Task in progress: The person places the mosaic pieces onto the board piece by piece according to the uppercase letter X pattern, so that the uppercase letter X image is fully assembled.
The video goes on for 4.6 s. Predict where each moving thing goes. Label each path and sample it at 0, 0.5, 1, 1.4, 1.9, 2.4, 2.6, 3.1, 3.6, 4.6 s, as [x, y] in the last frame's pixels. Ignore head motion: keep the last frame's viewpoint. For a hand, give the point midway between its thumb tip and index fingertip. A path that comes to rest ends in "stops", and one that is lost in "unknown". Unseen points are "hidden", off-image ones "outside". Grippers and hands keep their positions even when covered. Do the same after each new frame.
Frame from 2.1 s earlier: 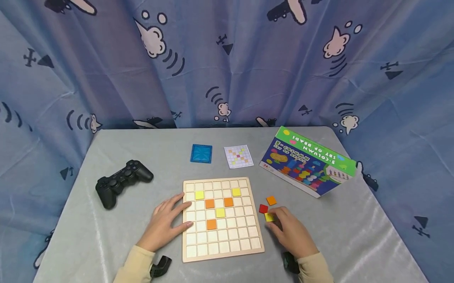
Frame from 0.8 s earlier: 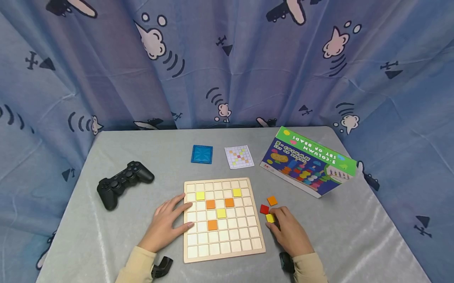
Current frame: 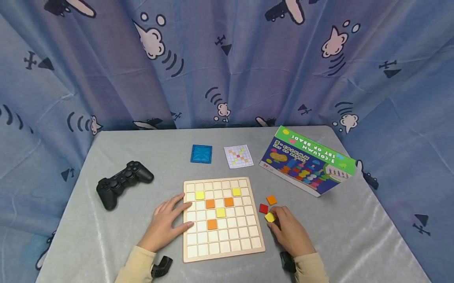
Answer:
yellow square mosaic tile: [270, 218] [262, 212] [241, 218] [231, 221] stops
right hand: [276, 217] [269, 212] [249, 216] [240, 222] [238, 223] [239, 223] [240, 222] [238, 223] [238, 223] [277, 201]

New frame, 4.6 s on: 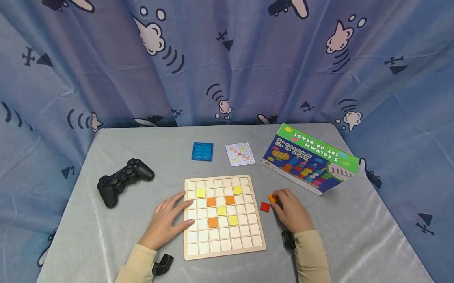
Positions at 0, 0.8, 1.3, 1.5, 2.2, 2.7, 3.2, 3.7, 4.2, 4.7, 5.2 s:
orange square mosaic tile: [272, 198] [272, 198] [257, 198] [240, 207] [206, 235] stops
right hand: [279, 199] [279, 200] [264, 200] [248, 211] [213, 237] [210, 237] [208, 237] [208, 237] [243, 209] [273, 204] [270, 207]

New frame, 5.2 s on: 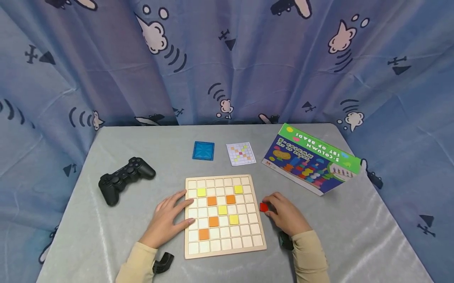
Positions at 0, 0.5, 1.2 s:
red square mosaic tile: [264, 207] [261, 209] [248, 229]
right hand: [271, 207] [269, 209] [255, 228]

